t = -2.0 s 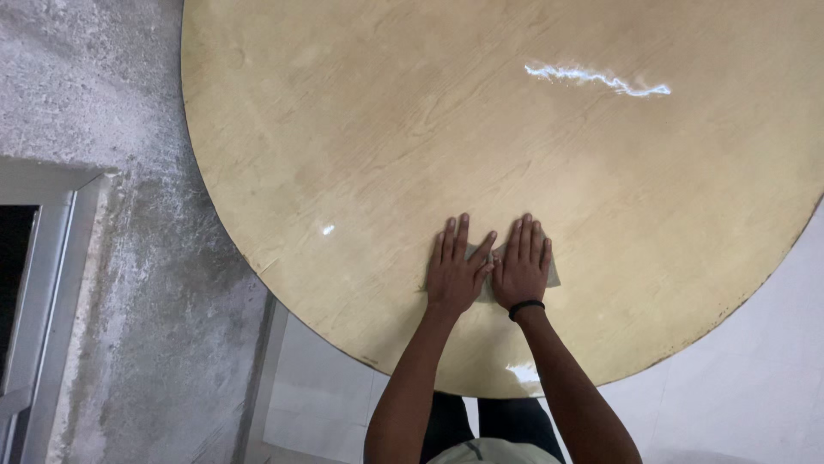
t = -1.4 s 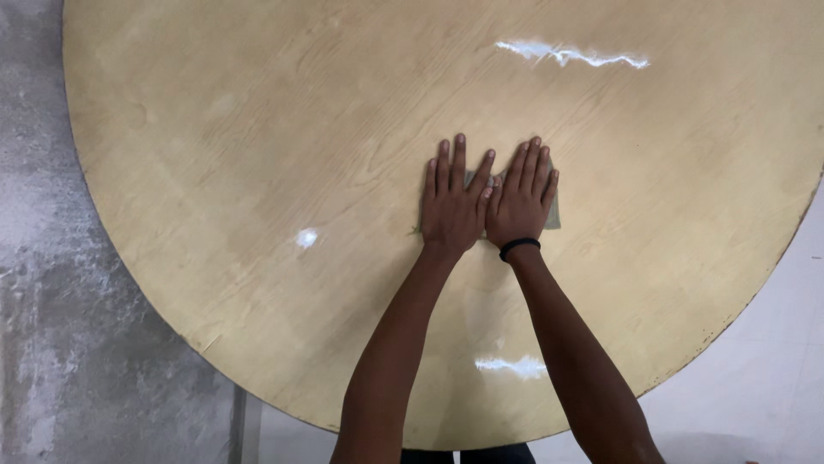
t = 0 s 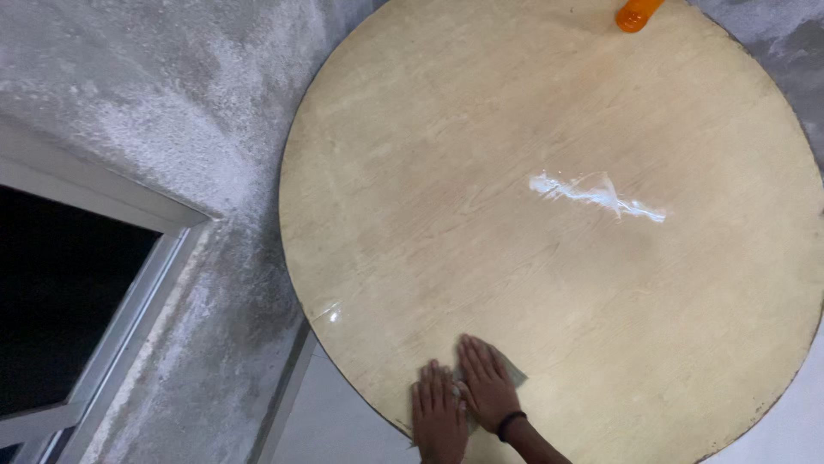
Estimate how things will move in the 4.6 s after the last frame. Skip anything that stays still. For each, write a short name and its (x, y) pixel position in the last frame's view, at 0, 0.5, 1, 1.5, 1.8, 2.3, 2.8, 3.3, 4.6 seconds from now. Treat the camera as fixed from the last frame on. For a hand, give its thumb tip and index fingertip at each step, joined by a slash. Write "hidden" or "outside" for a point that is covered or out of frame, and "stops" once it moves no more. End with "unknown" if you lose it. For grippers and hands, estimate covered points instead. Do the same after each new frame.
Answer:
grey cleaning cloth: (466, 393) (495, 369) (516, 280) (440, 336) (493, 410) (551, 343) (463, 236) (476, 379) (532, 366)
left hand: (464, 399)/(442, 366) (499, 370)/(493, 333) (516, 279)/(511, 245) (438, 350)/(415, 315) (494, 410)/(482, 369) (553, 343)/(545, 301) (446, 203)/(406, 191) (466, 371)/(430, 356) (550, 360)/(526, 329)
right hand: (456, 381)/(464, 344) (499, 340)/(520, 310) (513, 257)/(541, 232) (422, 321)/(438, 281) (494, 384)/(525, 354) (573, 322)/(608, 304) (469, 218)/(492, 189) (468, 364)/(474, 322) (534, 352)/(531, 319)

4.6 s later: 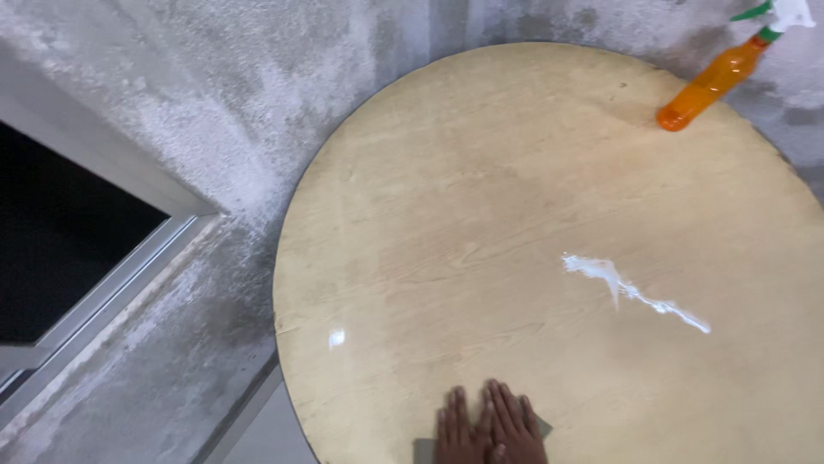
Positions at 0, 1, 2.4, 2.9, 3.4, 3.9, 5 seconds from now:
grey cleaning cloth: (482, 441) (421, 423) outside (561, 431) (436, 392) outside outside
left hand: (502, 439)/(484, 399) (430, 424)/(411, 387) outside/(467, 439) (584, 457)/(593, 413) (455, 404)/(433, 361) outside outside
right hand: (488, 426)/(493, 390) (417, 411)/(425, 371) outside/(440, 418) (568, 415)/(596, 384) (431, 379)/(437, 338) outside outside

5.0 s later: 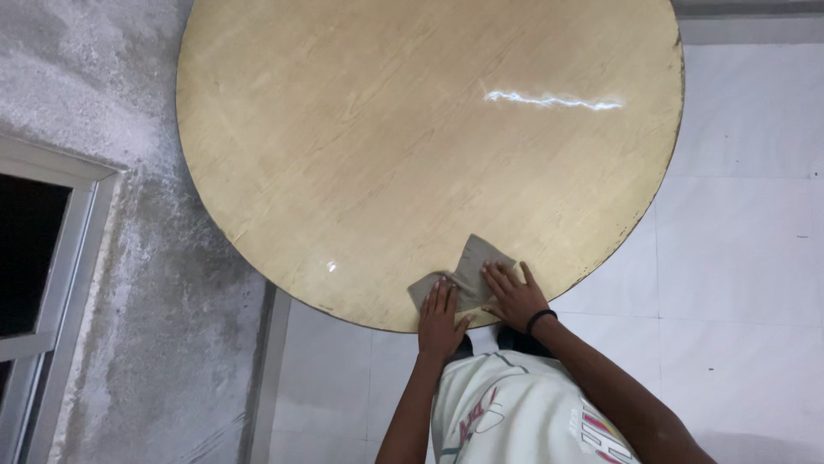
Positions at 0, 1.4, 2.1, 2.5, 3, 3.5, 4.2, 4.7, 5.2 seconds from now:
grey cleaning cloth: (463, 281) (471, 164) (476, 194) (494, 172) (550, 83) (542, 93) (596, 88) (505, 73) (651, 43)
left hand: (471, 315)/(453, 283) (493, 185)/(483, 138) (515, 190)/(497, 143) (495, 192)/(481, 149) (447, 152)/(428, 120) (447, 139)/(431, 105) (439, 126)/(406, 96) (435, 124)/(414, 95) (438, 117)/(416, 91)
right hand: (483, 308)/(484, 268) (495, 179)/(467, 158) (500, 200)/(466, 180) (521, 191)/(486, 154) (576, 56)/(568, 38) (515, 67)/(500, 34) (581, 71)/(571, 28) (484, 57)/(470, 46) (633, 37)/(631, 20)

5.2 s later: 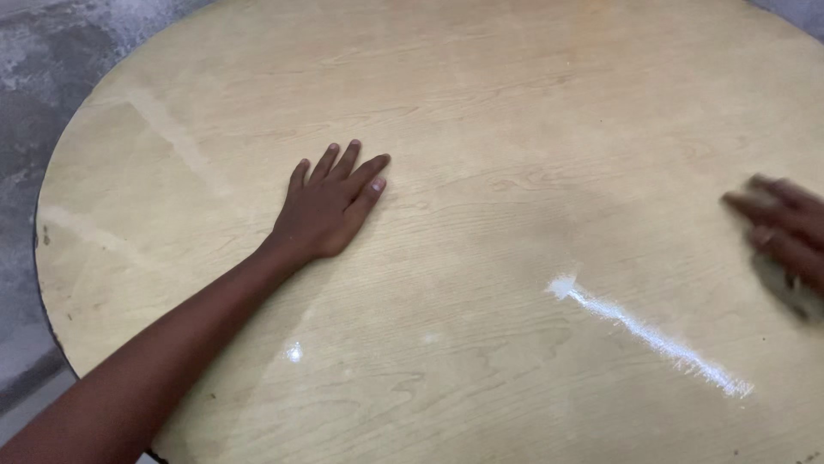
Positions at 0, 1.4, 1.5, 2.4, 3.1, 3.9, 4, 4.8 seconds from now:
grey cleaning cloth: (788, 271) (499, 391) (582, 343) hidden (653, 231) (683, 119) (699, 63) (644, 174)
left hand: (379, 185)/(382, 161) (389, 195)/(388, 180) (389, 195)/(388, 178) (392, 269)/(391, 207) (515, 226)/(491, 173) (538, 131)/(562, 99) (540, 88)/(565, 53) (644, 173)/(602, 150)
right hand: (750, 252)/(746, 227) (497, 437)/(473, 382) (601, 386)/(581, 338) (450, 404)/(404, 378) (664, 322)/(649, 306) outside outside (664, 182)/(641, 156)

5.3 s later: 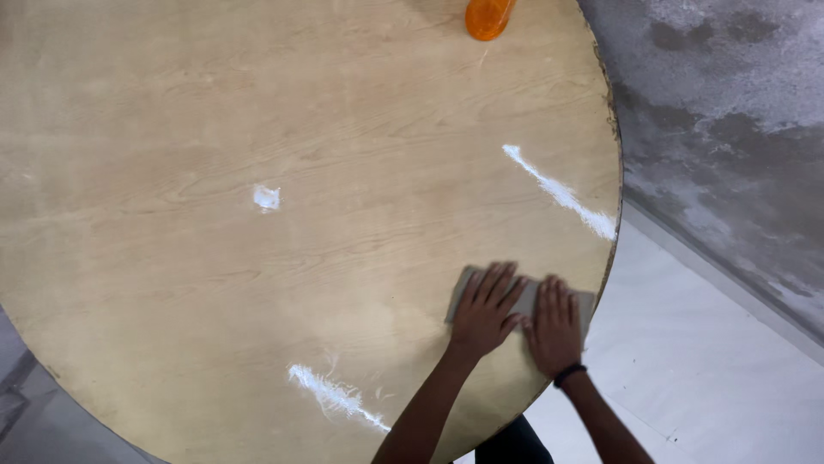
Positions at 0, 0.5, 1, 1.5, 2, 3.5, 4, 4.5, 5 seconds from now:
grey cleaning cloth: (523, 303) (444, 190) (480, 348) (421, 209) (498, 336) (414, 278) (483, 356) (321, 275) (445, 381)
left hand: (523, 317)/(522, 277) (446, 198)/(426, 160) (484, 359)/(469, 324) (426, 217)/(405, 189) (504, 354)/(499, 318) (425, 290)/(399, 266) (490, 377)/(481, 342) (329, 287)/(299, 267) (444, 400)/(434, 368)
right hand: (524, 315)/(545, 282) (453, 200)/(456, 159) (484, 359)/(493, 322) (426, 217)/(425, 179) (501, 347)/(510, 311) (421, 287)/(409, 254) (491, 368)/(495, 334) (327, 281)/(313, 251) (449, 387)/(460, 353)

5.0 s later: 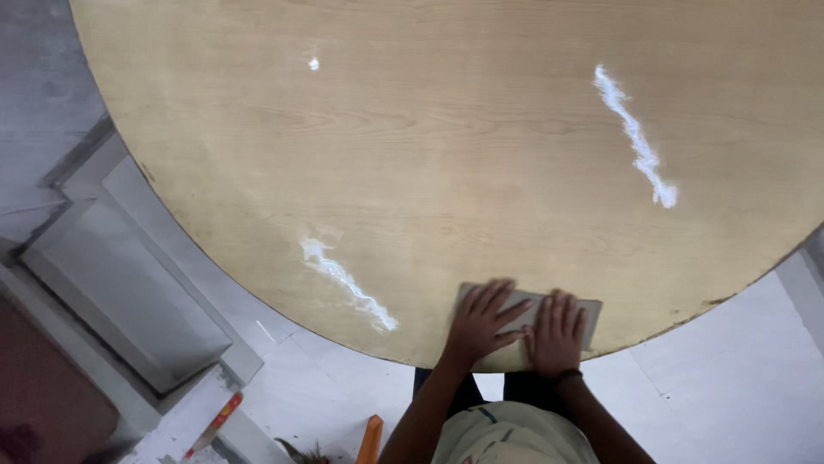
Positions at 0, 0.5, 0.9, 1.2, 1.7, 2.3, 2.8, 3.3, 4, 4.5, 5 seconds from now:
grey cleaning cloth: (527, 317) (404, 195) (474, 291) (338, 296) (363, 175) (278, 275) (282, 140) (336, 315) (288, 197) (286, 292) (205, 93)
left hand: (526, 335)/(527, 299) (414, 212)/(391, 180) (473, 310)/(477, 273) (343, 323)/(329, 289) (366, 189)/(356, 147) (279, 296)/(270, 261) (294, 168)/(273, 123) (328, 332)/(338, 299) (288, 203)/(271, 162) (276, 300)/(285, 268) (201, 108)/(185, 65)
right hand: (523, 325)/(544, 293) (411, 203)/(411, 163) (477, 305)/(503, 275) (335, 313)/(331, 279) (367, 179)/(387, 140) (279, 295)/(278, 258) (303, 164)/(310, 120) (341, 334)/(373, 308) (294, 215)/(313, 177) (286, 310)/(317, 286) (214, 117)/(225, 72)

